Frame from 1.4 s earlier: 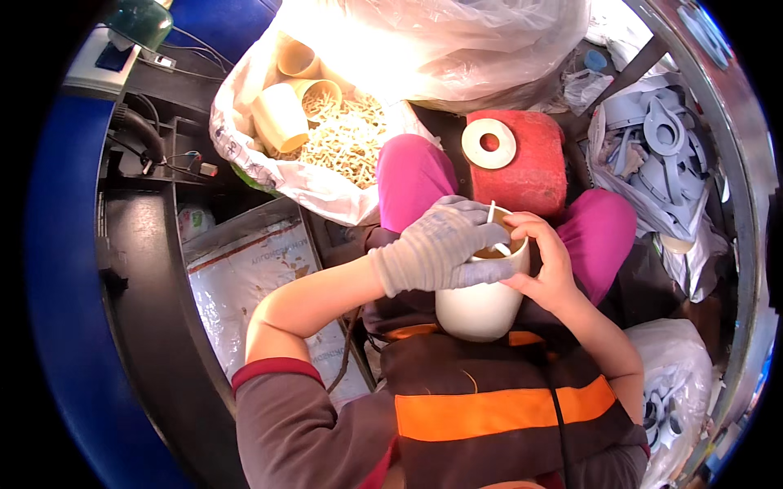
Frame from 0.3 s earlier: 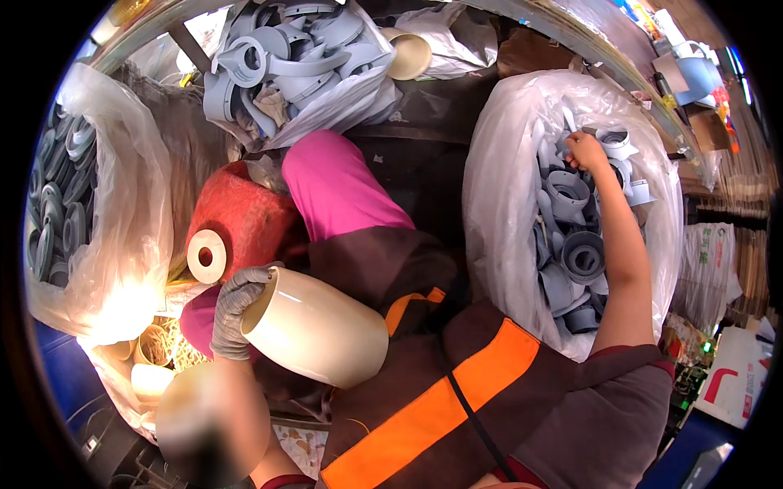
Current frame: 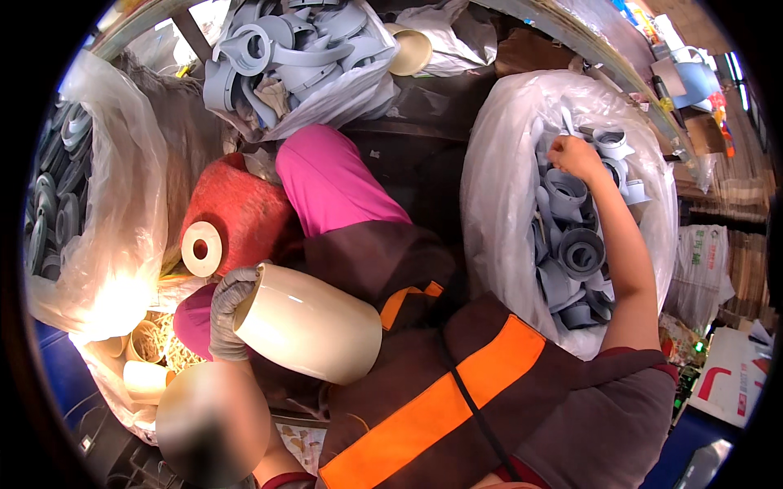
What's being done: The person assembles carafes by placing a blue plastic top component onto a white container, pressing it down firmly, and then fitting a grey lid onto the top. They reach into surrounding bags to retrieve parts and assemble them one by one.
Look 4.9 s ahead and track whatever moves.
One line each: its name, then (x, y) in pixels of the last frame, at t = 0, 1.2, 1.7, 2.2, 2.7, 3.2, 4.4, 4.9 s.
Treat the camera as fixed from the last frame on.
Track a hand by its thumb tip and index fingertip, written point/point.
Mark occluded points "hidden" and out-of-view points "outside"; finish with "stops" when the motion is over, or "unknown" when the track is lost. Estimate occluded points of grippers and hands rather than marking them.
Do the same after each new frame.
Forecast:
cream carafe body: (308, 324) (314, 335) (307, 334) (313, 328) (304, 345) (314, 344) (223, 243) (227, 234)
blue spouted top with handle: (568, 132) (184, 242) (226, 236) (246, 258) (257, 280) (263, 287) (199, 210) (175, 219)
white ring disc: (201, 249) (201, 249) (201, 249) (201, 249) (201, 249) (201, 249) (149, 213) (60, 191)
left hand: (250, 293)/(255, 279) (259, 277)/(273, 242) (246, 289)/(259, 254) (200, 288)/(236, 250) (234, 313)/(252, 263) (266, 314)/(264, 268) (174, 213)/(139, 171) (118, 193)/(80, 155)
right hand: (550, 157)/(554, 156) (234, 278)/(209, 203) (249, 216)/(230, 183) (257, 223)/(261, 221) (273, 240)/(268, 229) (275, 244)/(310, 249) (237, 201)/(232, 172) (240, 188)/(237, 165)

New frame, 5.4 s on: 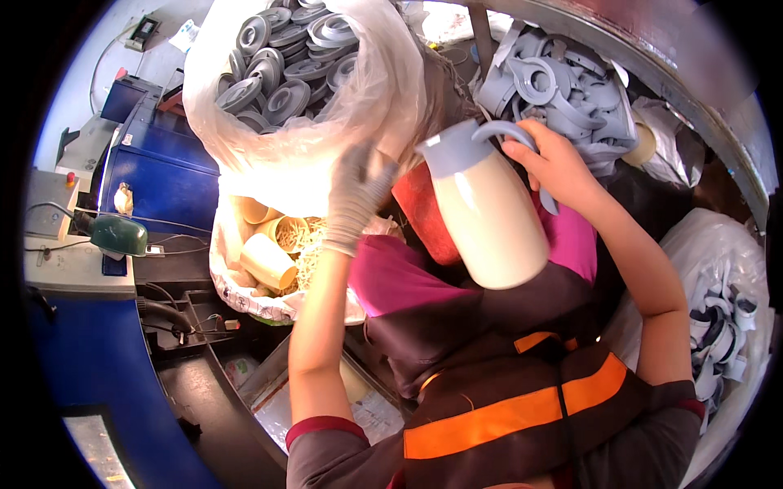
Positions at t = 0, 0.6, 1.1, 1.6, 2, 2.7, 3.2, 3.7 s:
cream carafe body: (492, 220) (406, 248) (339, 223) (383, 226) (430, 229) hidden hidden hidden
blue spouted top with handle: (456, 148) (342, 247) (298, 280) (328, 265) (346, 255) hidden hidden hidden
grey round lid: hidden hidden (289, 81) (423, 185) hidden hidden hidden hidden
white ring disc: (382, 169) (401, 191) (414, 208) stops
cream carafe body: hidden (322, 371) (322, 371) (322, 371) (330, 372) (344, 374) (255, 323) (418, 268)
white plastic sprue: hidden hidden hidden hidden hidden hidden (269, 316) (418, 263)
left hand: (393, 163)/(375, 143) (326, 238)/(350, 223) (283, 282)/(299, 259) (308, 261)/(329, 239) (359, 271)/(346, 244) (325, 357)/(319, 356) (233, 350)/(246, 341) (375, 267)/(390, 272)
right hand: (507, 149)/(509, 144) (310, 114)/(321, 117) (299, 85)/(313, 64) (436, 204)/(418, 159) (479, 157)/(472, 172) unknown

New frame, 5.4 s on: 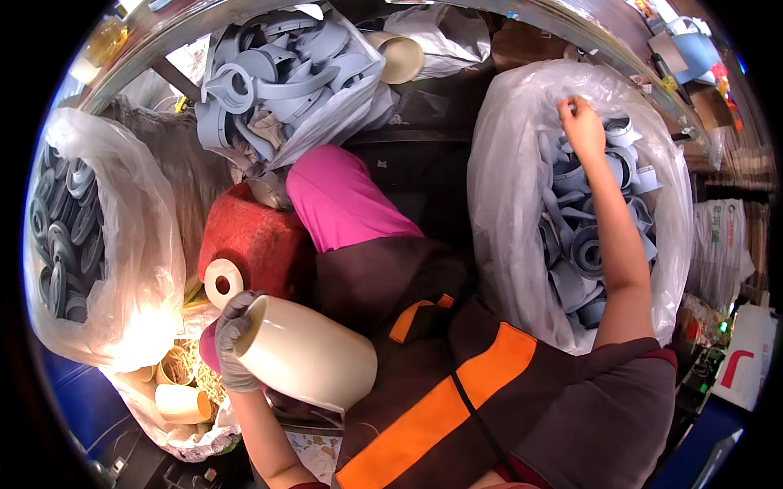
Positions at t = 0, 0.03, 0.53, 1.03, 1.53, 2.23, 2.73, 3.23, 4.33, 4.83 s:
cream carafe body: (306, 353) (302, 353) (318, 348) (316, 349) (324, 342) (310, 346) (323, 335) (320, 349) (337, 354) (338, 362)
blue spouted top with handle: (574, 118) (574, 118) (603, 110) (221, 286) (418, 57) (476, 41) (476, 41) hidden hidden hidden
blue spouted top with handle: hidden hidden hidden hidden hidden hidden (611, 112) (236, 271) (264, 306) (268, 324)
left hand: (244, 325)/(253, 301) (240, 323)/(249, 297) (256, 320)/(264, 296) (260, 317)/(263, 283) (263, 318)/(265, 283) (253, 311)/(257, 282) (261, 301)/(268, 272) (253, 304)/(260, 251) (225, 312)/(256, 276) (254, 353)/(261, 309)
right hand: (558, 103)/(563, 104) (563, 113)/(573, 114) (585, 97)/(613, 95) (341, 247)/(321, 192) (483, 84)/(494, 60) (523, 66)/(527, 53) (605, 96)/(608, 109) (278, 304)/(250, 267) (263, 276)/(264, 272) (276, 287)/(272, 280)

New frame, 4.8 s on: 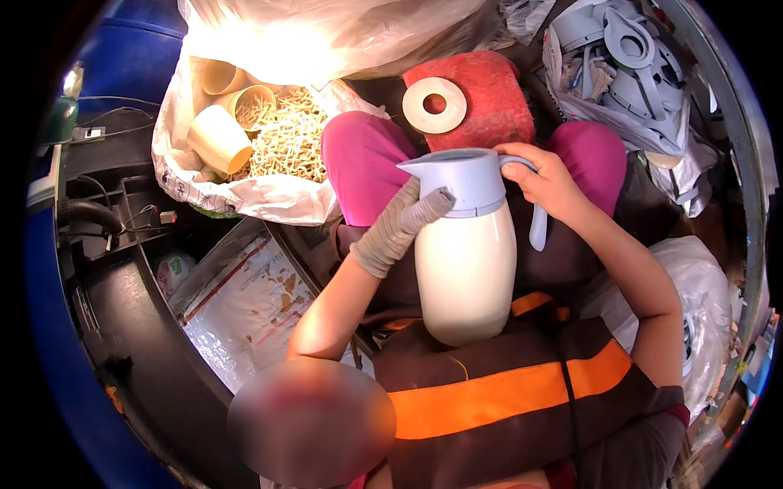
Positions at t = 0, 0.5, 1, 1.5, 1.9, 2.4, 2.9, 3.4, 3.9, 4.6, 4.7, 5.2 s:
white ring disc: (434, 105) (434, 105) (444, 101) (487, 21) (508, 5) (495, 42) (436, 90) hidden hidden (428, 103) stops
cream carafe body: (465, 274) (466, 274) (492, 267) (490, 124) (487, 120) (483, 128) (555, 172) (444, 125) (382, 125) (339, 71) (332, 70) (394, 105)
blue spouted top with handle: (460, 182) (457, 186) (516, 180) (497, 71) (468, 67) (477, 86) (506, 83) (351, 112) (286, 133) (257, 127) (255, 130) (317, 132)
grey round lid: hidden hidden hidden hidden hidden hidden hidden hidden outside outside outside (492, 50)
left hand: (450, 192)/(467, 165) (452, 202)/(464, 170) (464, 120)/(441, 74) (504, 47)/outside (535, 29)/outside (519, 61)/outside (434, 88)/(420, 74) (349, 100)/(368, 94) (269, 138)/(301, 110) (250, 138)/(273, 111) (248, 137)/(272, 109) (300, 112)/(332, 95)
right hand: (502, 169)/(492, 158) (498, 172)/(487, 172) (569, 194)/(562, 194) (523, 97)/(526, 73) (533, 107)/(545, 89) (535, 107)/(545, 88) (550, 87)/(551, 70) outside outside outside outside (535, 93)/(487, 3)

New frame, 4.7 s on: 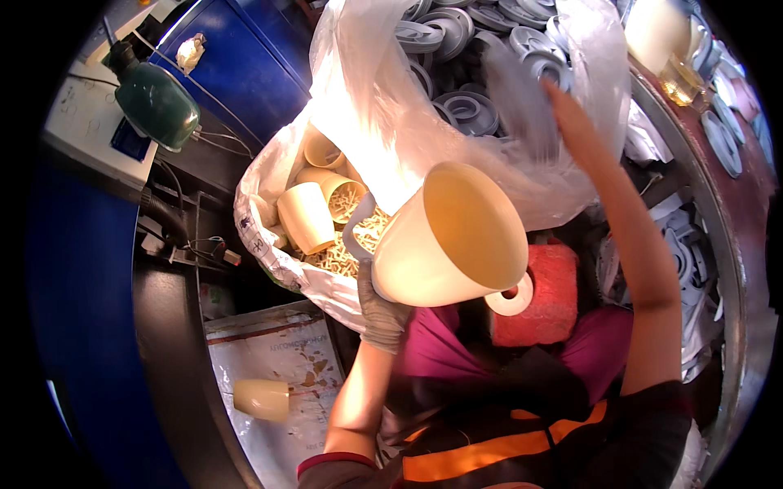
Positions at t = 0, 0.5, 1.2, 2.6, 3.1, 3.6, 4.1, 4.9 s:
cream carafe body: (450, 236) (487, 287) (523, 301) hidden hidden hidden hidden hidden
blue spouted top with handle: (369, 257) (423, 287) (438, 300) hidden hidden hidden hidden hidden
grey round lid: (520, 100) (578, 311) (593, 304) hidden hidden hidden hidden hidden
cream carafe body: (262, 400) (262, 400) (262, 400) (288, 325) (497, 355) (517, 403) (505, 413) (493, 392)
white plastic sprue: hidden hidden hidden hidden (499, 367) (544, 386) (552, 388) hidden
left hand: (363, 261)/(389, 243) (417, 267)/(444, 259) (429, 287)/(444, 268) (243, 355)/(258, 349) (484, 410)/(460, 399) (501, 410)/(518, 378) (533, 427)/(542, 398) (513, 353)/(519, 343)
right hand: (533, 104)/(517, 87) (589, 338)/(591, 284) (585, 307)/(584, 283) unknown

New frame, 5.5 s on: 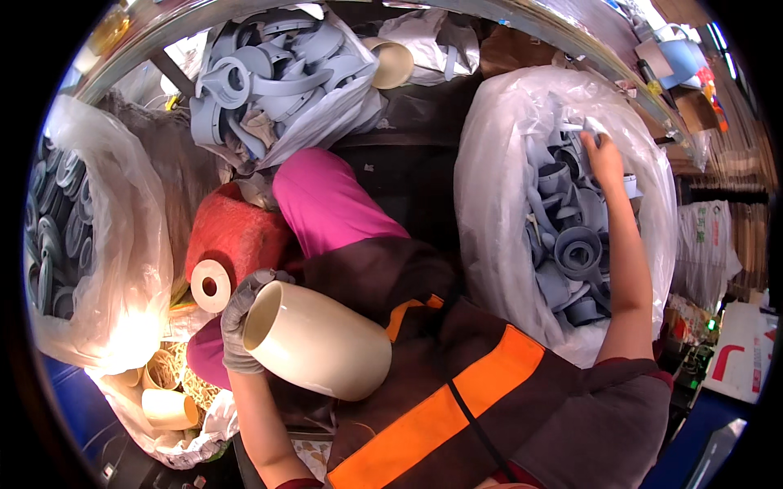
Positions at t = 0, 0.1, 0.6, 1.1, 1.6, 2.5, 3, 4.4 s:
white ring disc: (210, 286) (210, 286) (210, 286) (210, 286) (210, 286) (210, 286) (209, 279) (165, 255)
cream carafe body: (317, 341) (314, 335) (300, 370) (308, 353) (307, 350) (324, 352) (327, 344) (241, 283)
blue spouted top with handle: (587, 130) (548, 90) (224, 308) (242, 284) (245, 283) (270, 300) (280, 285) (225, 228)
left hand: (245, 291)/(271, 275) (252, 290)/(273, 269) (224, 330)/(233, 279) (226, 314)/(247, 287) (243, 329)/(247, 285) (248, 319)/(260, 284) (226, 267)/(192, 258) (186, 255)/(146, 224)
right hand: (580, 136)/(593, 139) (531, 111)/(546, 98) (258, 313)/(208, 283) (252, 244)/(257, 247) (249, 244)/(258, 249) (284, 270)/(306, 267) (304, 261)/(322, 256) (240, 216)/(222, 199)

